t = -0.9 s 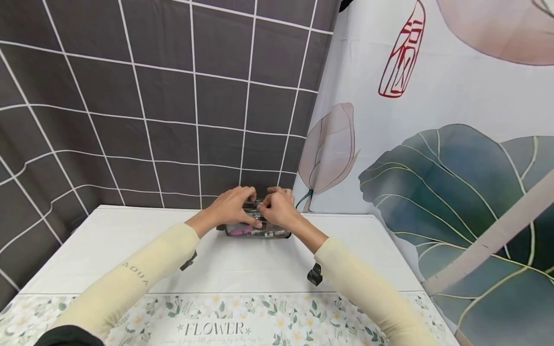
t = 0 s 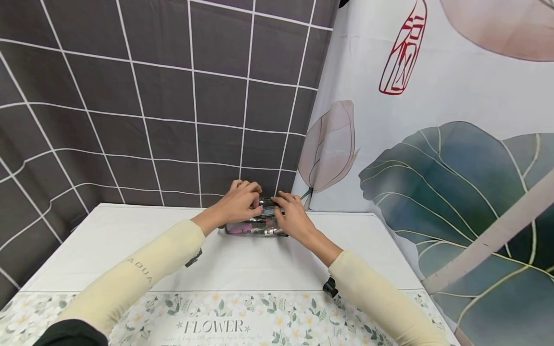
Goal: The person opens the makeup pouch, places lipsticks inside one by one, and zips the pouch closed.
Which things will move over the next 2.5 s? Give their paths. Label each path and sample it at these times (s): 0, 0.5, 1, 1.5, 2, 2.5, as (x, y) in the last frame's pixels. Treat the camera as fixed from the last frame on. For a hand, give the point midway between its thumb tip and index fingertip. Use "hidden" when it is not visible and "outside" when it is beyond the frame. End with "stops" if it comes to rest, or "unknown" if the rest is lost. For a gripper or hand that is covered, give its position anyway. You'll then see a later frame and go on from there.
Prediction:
left hand: (259, 211) (260, 205) (250, 207) (238, 206) (220, 205) (219, 217)

